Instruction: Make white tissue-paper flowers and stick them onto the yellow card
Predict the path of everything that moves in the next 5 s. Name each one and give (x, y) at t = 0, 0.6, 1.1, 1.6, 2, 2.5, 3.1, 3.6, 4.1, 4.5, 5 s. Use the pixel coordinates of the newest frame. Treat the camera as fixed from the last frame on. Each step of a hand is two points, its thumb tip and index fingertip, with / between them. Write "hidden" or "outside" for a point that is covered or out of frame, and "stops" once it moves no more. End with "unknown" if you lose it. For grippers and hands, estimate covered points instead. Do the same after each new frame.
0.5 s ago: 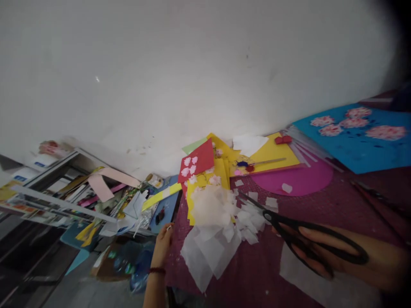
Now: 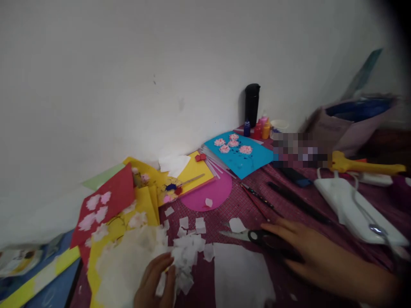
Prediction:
black-handled scissors: (263, 240) (282, 235) (294, 226) stops
white tissue-paper sheet: (243, 276) (243, 276) (238, 279) (235, 274) (243, 292) (242, 261) (251, 271) (262, 288) outside outside (266, 304)
right hand: (289, 257)/(261, 229) (309, 256)/(276, 227) (311, 246)/(291, 223) (301, 274)/(270, 250) (250, 275)/(249, 277) (271, 235)/(261, 242) (277, 244)/(267, 248) (280, 252)/(271, 258) (298, 273)/(301, 297) (313, 280)/outside (315, 274)/(316, 291)

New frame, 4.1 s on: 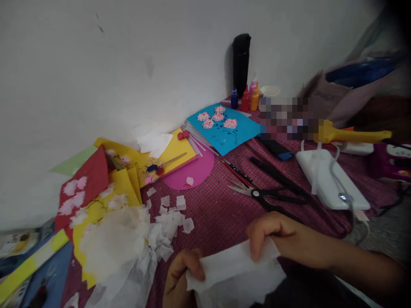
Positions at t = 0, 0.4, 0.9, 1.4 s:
white tissue-paper sheet: (236, 275) (238, 269) (240, 260) (220, 272)
left hand: (195, 268)/(199, 281) (194, 262)/(198, 271) (211, 245)/(197, 233) (183, 231)/(190, 211)
right hand: (256, 244)/(255, 264) (269, 249)/(264, 273) (275, 240)/(272, 255) (220, 264)/(221, 259)

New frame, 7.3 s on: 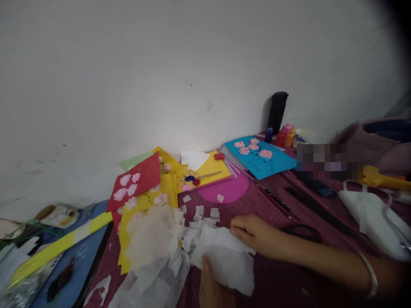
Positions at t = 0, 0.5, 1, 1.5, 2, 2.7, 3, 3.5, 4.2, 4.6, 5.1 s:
white tissue-paper sheet: (226, 258) (219, 248) (244, 247) (270, 254) (283, 269) (283, 262) (282, 262) (296, 258) (296, 267) (286, 266) (278, 249)
right hand: (232, 230)/(241, 242) (235, 222)/(228, 218) (258, 244)/(252, 240) (285, 242)/(283, 243) (300, 243)/(305, 253) (311, 252)/(316, 267) (307, 259)/(319, 268) (312, 236)/(321, 248) (321, 246)/(327, 260) (313, 245)/(318, 259) (304, 237)/(305, 248)

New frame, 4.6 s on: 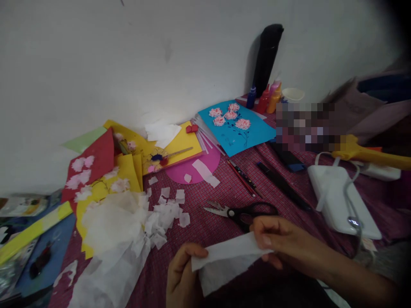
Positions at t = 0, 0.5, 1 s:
white tissue-paper sheet: (230, 258) (227, 239) (218, 218)
left hand: (201, 254)/(202, 260) (200, 239)/(195, 251) (178, 218)/(205, 203)
right hand: (260, 240)/(263, 248) (254, 228)/(255, 235) (248, 232)/(241, 235)

